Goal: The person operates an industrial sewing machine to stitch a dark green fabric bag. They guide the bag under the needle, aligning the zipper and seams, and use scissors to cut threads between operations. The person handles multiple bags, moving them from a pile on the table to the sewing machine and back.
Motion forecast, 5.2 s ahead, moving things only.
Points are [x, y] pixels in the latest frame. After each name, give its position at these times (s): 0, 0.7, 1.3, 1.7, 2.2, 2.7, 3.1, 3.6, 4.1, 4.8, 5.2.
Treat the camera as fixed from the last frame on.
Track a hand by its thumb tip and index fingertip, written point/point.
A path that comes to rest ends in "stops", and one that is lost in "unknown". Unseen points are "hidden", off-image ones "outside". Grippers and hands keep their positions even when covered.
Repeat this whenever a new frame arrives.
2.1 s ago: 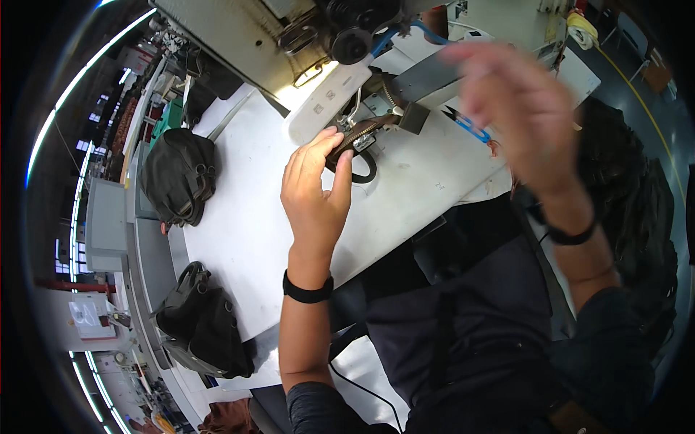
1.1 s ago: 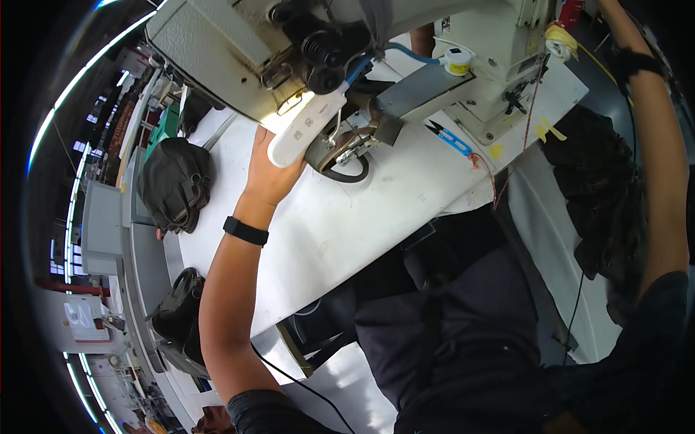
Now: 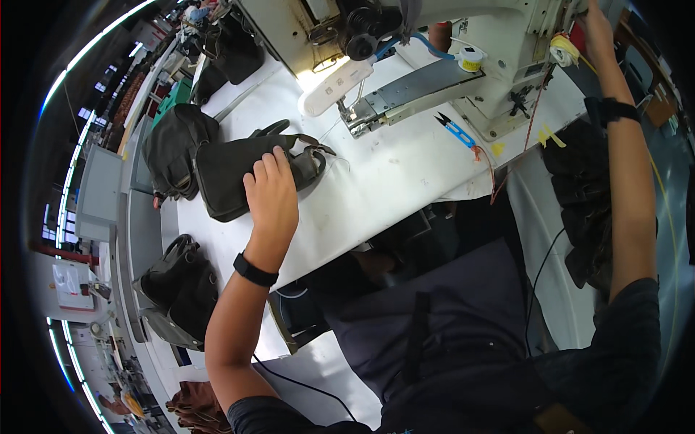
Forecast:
dark green fabric bag: [248, 174] [255, 183] [252, 185] [252, 186] [251, 188] [211, 170] [242, 183] [243, 179] [241, 179] [237, 183] [250, 194]
blue thread snips: [457, 131] [448, 122] hidden hidden hidden [437, 130] [439, 135] [434, 133] [431, 132] [426, 135] [428, 143]
left hand: [277, 180]/[277, 149] [304, 204]/[314, 173] [306, 202]/[314, 173] [302, 207]/[309, 178] [299, 208]/[305, 179] [194, 177]/[160, 172] [246, 255]/[214, 251] [236, 248]/[209, 247] [228, 259]/[206, 250] [237, 285]/[200, 268] [223, 236]/[221, 231]
right hand: outside [454, 127]/[447, 114] [327, 167]/[338, 169] [339, 171]/[346, 172] [333, 162]/[339, 164] [424, 131]/[431, 124] [426, 137]/[431, 128] [422, 135]/[428, 127] [418, 135]/[425, 127] [416, 137]/[424, 129] [420, 145]/[425, 136]

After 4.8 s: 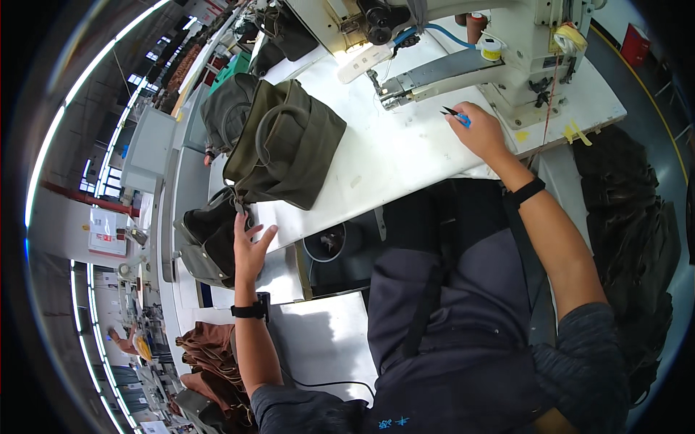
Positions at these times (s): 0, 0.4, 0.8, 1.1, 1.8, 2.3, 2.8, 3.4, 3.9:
dark green fabric bag: [288, 144] [298, 155] [308, 123] [315, 73] [360, 15] [346, 10] stops
dark green fabric bag: [210, 220] [210, 220] [210, 220] [210, 220] [210, 220] [210, 220] [210, 220] [220, 228] [276, 165]
blue thread snips: [458, 117] [459, 124] [469, 130] [466, 132] [463, 127] [461, 125] [460, 122] [438, 117] [437, 120]
left hand: [272, 228]/[242, 210] [267, 182]/[267, 179] [258, 135]/[263, 136] [286, 83]/[288, 85] [346, 19]/[330, 36] [362, 64]/[359, 59] [332, 155]/[317, 141] [199, 218]/[186, 215] [241, 159]/[229, 164]
right hand: [449, 118]/[457, 113] [452, 126]/[458, 118] [458, 133]/[464, 124] [453, 134]/[460, 123] [456, 139]/[466, 130] [454, 127]/[461, 119] [449, 123]/[455, 116] [439, 122]/[445, 116] [429, 124]/[438, 116]

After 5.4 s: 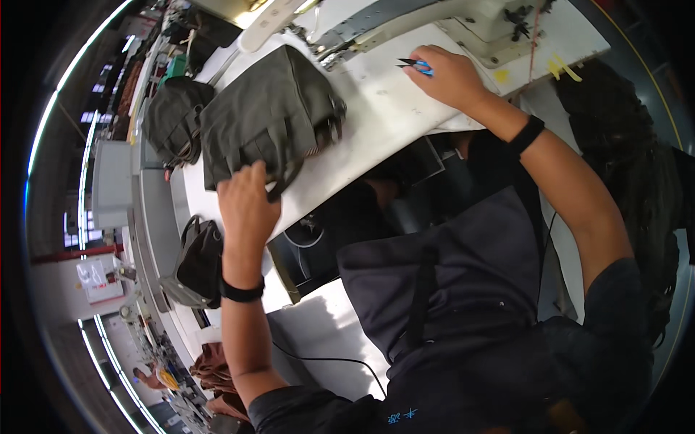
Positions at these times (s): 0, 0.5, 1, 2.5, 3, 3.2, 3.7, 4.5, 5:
dark green fabric bag: [269, 119] [281, 127] [258, 150] [270, 129] [248, 87] [260, 81] [264, 67] [258, 84] [264, 92]
left hand: [267, 192]/[262, 168] [301, 191]/[287, 190] [374, 219]/[370, 199] [259, 160]/[279, 137] [259, 38]/[269, 36] [277, 31]/[277, 21] [266, 36]/[295, 35] [267, 65]/[288, 45] [267, 76]/[284, 53]
right hand: [410, 71]/[415, 60] [392, 130]/[386, 116] [321, 137]/[334, 146] [369, 139]/[366, 143] [362, 32]/[352, 24] [341, 26]/[338, 18] [352, 27]/[339, 23] [326, 39]/[336, 35] [328, 41]/[336, 41]

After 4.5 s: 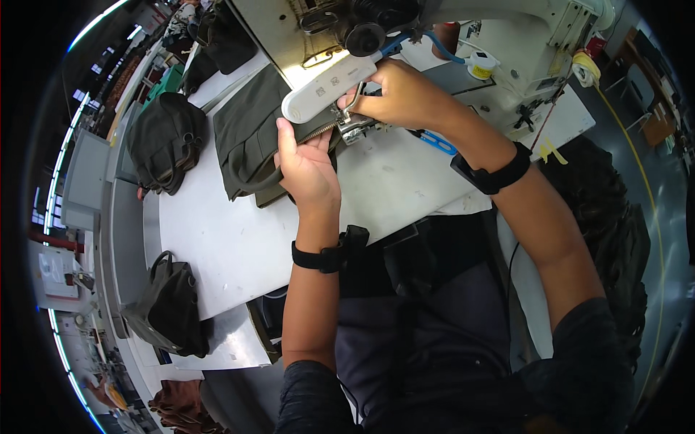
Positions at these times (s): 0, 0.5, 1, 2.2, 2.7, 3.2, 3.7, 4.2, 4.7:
dark green fabric bag: [261, 136] [266, 147] [269, 133] [268, 144] stops
left hand: [277, 119]/[301, 99] [277, 133]/[295, 109] [306, 115]/[324, 97] [316, 119]/[342, 128] [314, 123]/[334, 122] [317, 120]/[326, 136] [324, 123]/[324, 144] [311, 110]/[328, 96] [304, 113]/[324, 98]
right hand: [344, 105]/[352, 101] [346, 107]/[352, 108] [353, 91]/[359, 90] [344, 81]/[355, 83] [340, 83]/[355, 90] [348, 84]/[361, 85] [321, 89]/[342, 87] [324, 91]/[342, 72] [341, 90]/[349, 86]

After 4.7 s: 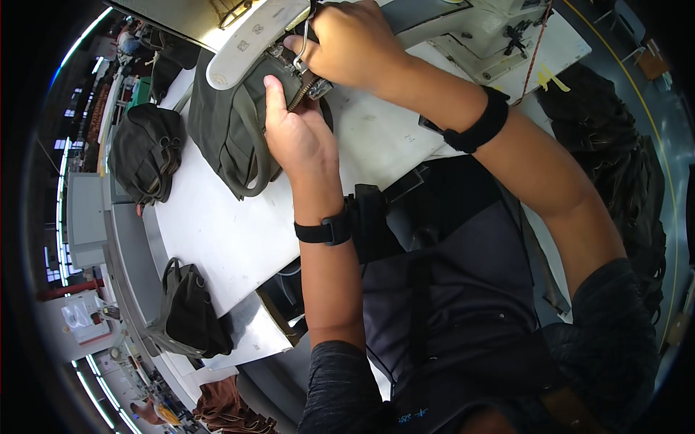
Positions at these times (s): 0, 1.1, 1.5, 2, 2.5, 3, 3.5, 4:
dark green fabric bag: [233, 125] [241, 132] [240, 124] [245, 126] [231, 117] [228, 115] [246, 104] [234, 116]
left hand: [264, 80]/[284, 59] [268, 76]/[283, 64] [271, 85]/[289, 71] [291, 121]/[313, 111] [311, 88]/[301, 108] [290, 87]/[293, 100] [280, 115]/[254, 112] [292, 115]/[302, 85]
right hand: [299, 45]/[309, 40] [310, 47]/[318, 24] [312, 43]/[322, 23] [312, 48]/[318, 23] [310, 48]/[311, 21] [309, 45]/[313, 19] [314, 45]/[321, 18] [320, 39]/[323, 20]

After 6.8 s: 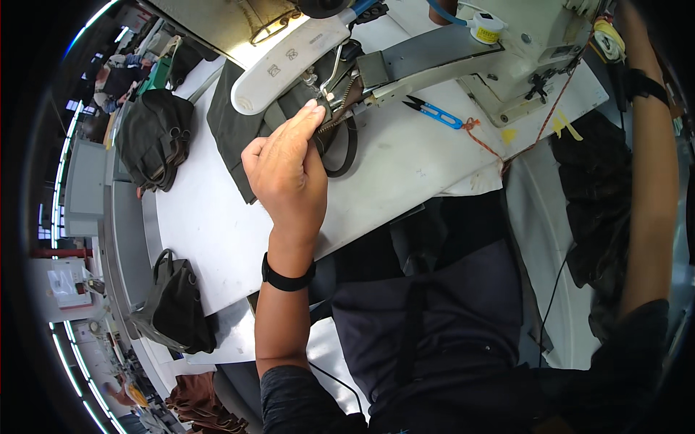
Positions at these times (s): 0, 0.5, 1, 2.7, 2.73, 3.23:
dark green fabric bag: [248, 128] [240, 122] [239, 114] [244, 127] [242, 128] [234, 131]

